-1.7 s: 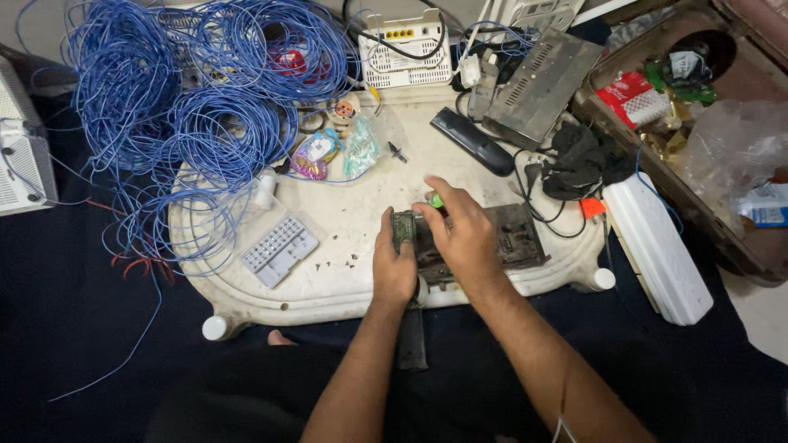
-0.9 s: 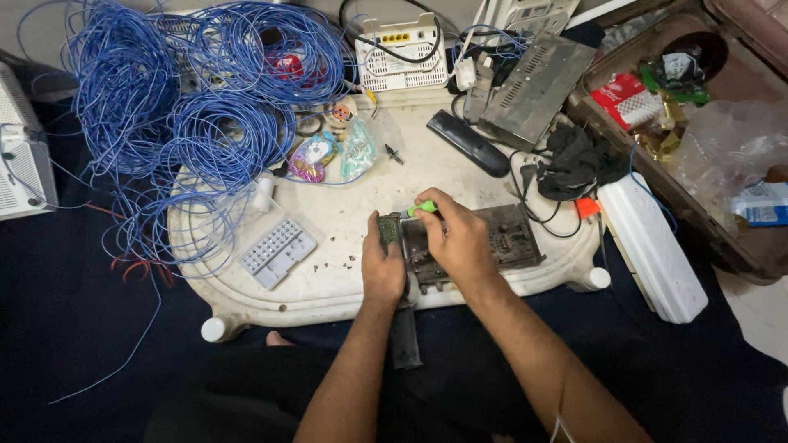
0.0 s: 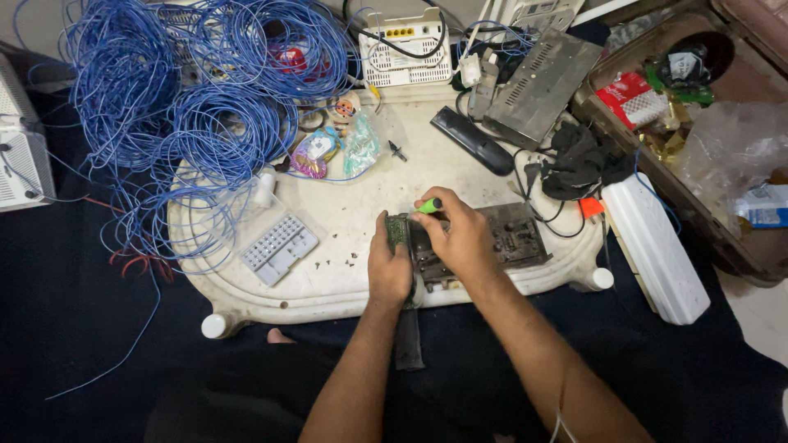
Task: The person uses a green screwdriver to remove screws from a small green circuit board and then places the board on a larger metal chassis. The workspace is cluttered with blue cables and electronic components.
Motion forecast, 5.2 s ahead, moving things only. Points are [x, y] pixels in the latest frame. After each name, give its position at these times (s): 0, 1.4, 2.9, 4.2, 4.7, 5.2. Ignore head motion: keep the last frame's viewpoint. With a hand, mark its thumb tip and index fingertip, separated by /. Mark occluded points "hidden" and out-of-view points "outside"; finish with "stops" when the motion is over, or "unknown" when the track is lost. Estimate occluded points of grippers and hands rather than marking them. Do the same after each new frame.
green screwdriver: [427, 207] [468, 203] [405, 221] [333, 256] [347, 234] [336, 244]
green circuit board on black panel: [398, 240] [390, 234] [386, 233] [392, 216] [388, 199] [390, 203]
left hand: [400, 245]/[381, 213] [395, 243]/[373, 215] [393, 250]/[383, 239] [411, 258]/[401, 245] [403, 249]/[395, 246] [412, 256]/[401, 241]
right hand: [417, 214]/[427, 196] [470, 188]/[475, 187] [398, 227]/[395, 215] [350, 255]/[349, 248] [352, 244]/[357, 240] [354, 250]/[356, 243]

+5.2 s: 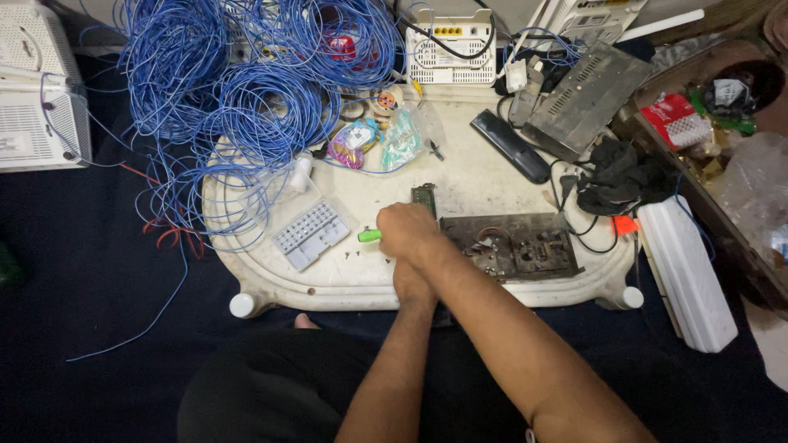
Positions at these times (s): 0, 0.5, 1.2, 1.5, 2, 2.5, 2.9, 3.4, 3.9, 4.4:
green screwdriver: [372, 235] [373, 231] [462, 203] [463, 205] [477, 205] [464, 209] [459, 213] [509, 192] [482, 202] [477, 193]
green circuit board on black panel: [425, 199] [428, 201] [429, 218] [434, 216] stops
left hand: [443, 254]/[432, 238] [441, 248]/[429, 236] [434, 239]/[422, 221] [438, 239]/[425, 219] [447, 240]/[430, 218] [448, 240]/[432, 217] [446, 238]/[433, 218] [439, 235]/[423, 218] [441, 235]/[422, 218] [445, 238]/[428, 219]
right hand: [389, 243]/[391, 235] [384, 239]/[387, 231] [442, 215]/[443, 209] [448, 215]/[454, 209] [456, 214]/[458, 211] [455, 213]/[460, 200] [456, 214]/[455, 202] [492, 184]/[484, 193] [460, 200]/[461, 200] [454, 202]/[500, 158]

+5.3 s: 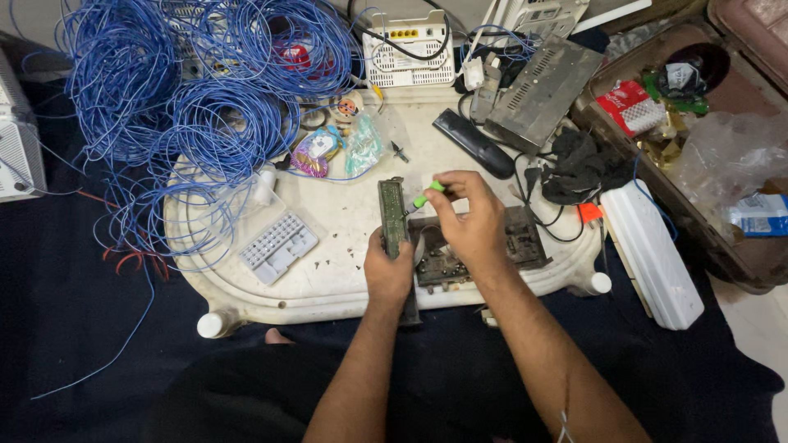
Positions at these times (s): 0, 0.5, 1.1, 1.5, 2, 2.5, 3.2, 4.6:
right hand: [428, 190]/[445, 178] [433, 191]/[434, 166] [427, 189]/[438, 173] [433, 187]/[443, 168] [434, 188]/[449, 175] [434, 189]/[443, 180] [431, 191]/[444, 179] [438, 190]/[446, 165]

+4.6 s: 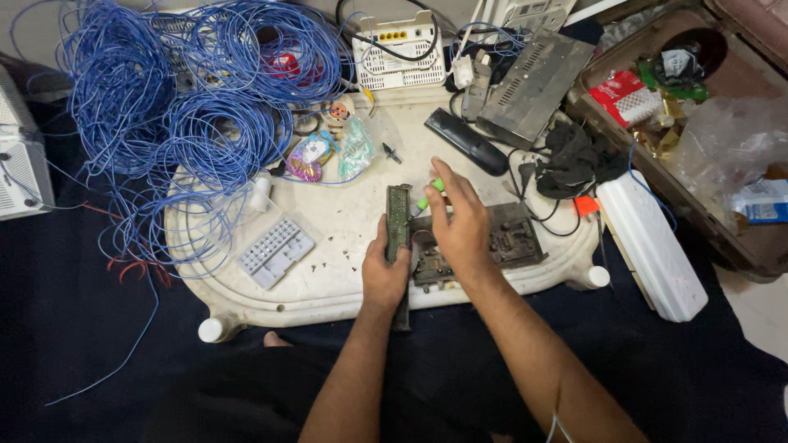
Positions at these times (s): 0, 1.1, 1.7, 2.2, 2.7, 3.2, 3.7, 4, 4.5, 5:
green screwdriver: [425, 199] [422, 198] [424, 204] [423, 210] [414, 220] [414, 224] [415, 225] [420, 215] [416, 224] [417, 222]
right hand: [427, 189]/[434, 164] [431, 188]/[428, 167] [423, 191]/[434, 182] [415, 226]/[419, 212] [413, 227]/[428, 220] [417, 237]/[426, 224] [415, 228]/[434, 228] [419, 230]/[426, 211] [438, 232]/[434, 223] [427, 227]/[436, 222]

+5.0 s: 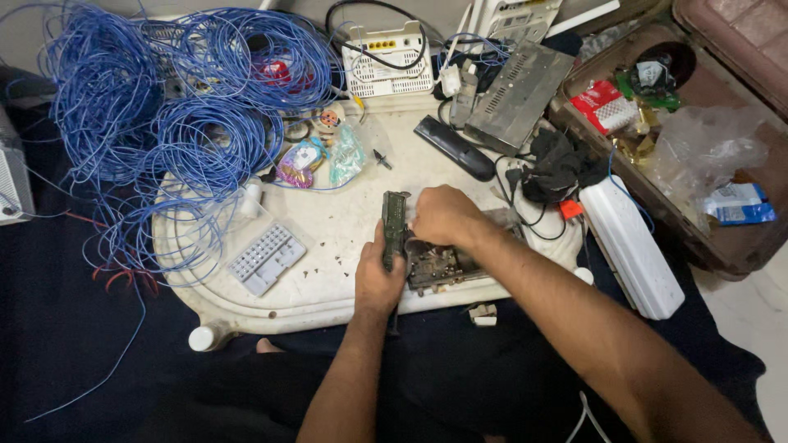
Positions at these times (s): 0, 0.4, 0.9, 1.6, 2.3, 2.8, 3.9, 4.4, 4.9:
green screwdriver: [411, 225] [419, 225] [411, 227] [416, 228] [426, 227] [380, 240] [365, 226] [404, 220] [407, 217]
green circuit board on black panel: [394, 231] [393, 227] [391, 229] [393, 230] [385, 220] [379, 212] [379, 198] [391, 217] [394, 217]
left hand: [398, 256]/[377, 217] [397, 253]/[374, 216] [397, 253]/[376, 219] [398, 255]/[376, 219] [387, 264]/[383, 226] [393, 250]/[382, 231] [388, 254]/[385, 232] [397, 255]/[378, 224] [396, 255]/[378, 224]
right hand: [421, 229]/[430, 224] [425, 237]/[422, 216] [426, 235]/[425, 229] [414, 224]/[433, 236] [416, 233]/[423, 218] [378, 252]/[378, 230] [365, 238]/[367, 228] [404, 241]/[409, 233] [405, 236]/[412, 233]

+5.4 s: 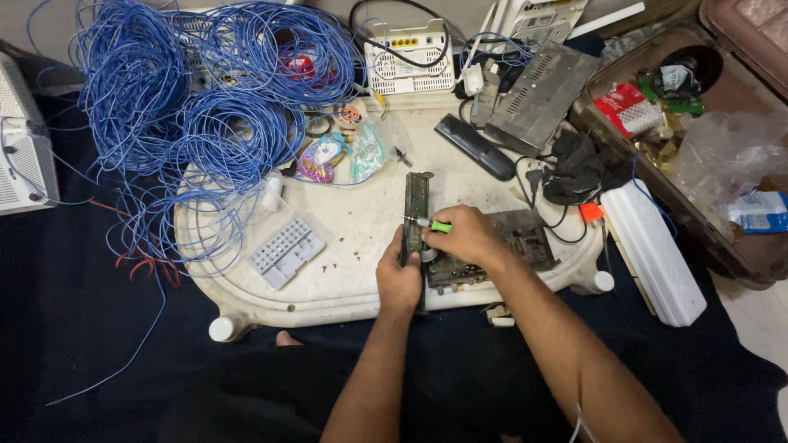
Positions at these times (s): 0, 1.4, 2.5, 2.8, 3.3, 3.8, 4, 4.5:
right hand: [426, 236]/[435, 235] [439, 238]/[442, 227] [446, 203]/[445, 183] [435, 211]/[448, 206] [429, 216]/[441, 203] [442, 208]/[440, 186] [436, 211]/[449, 198] [432, 217]/[430, 188]

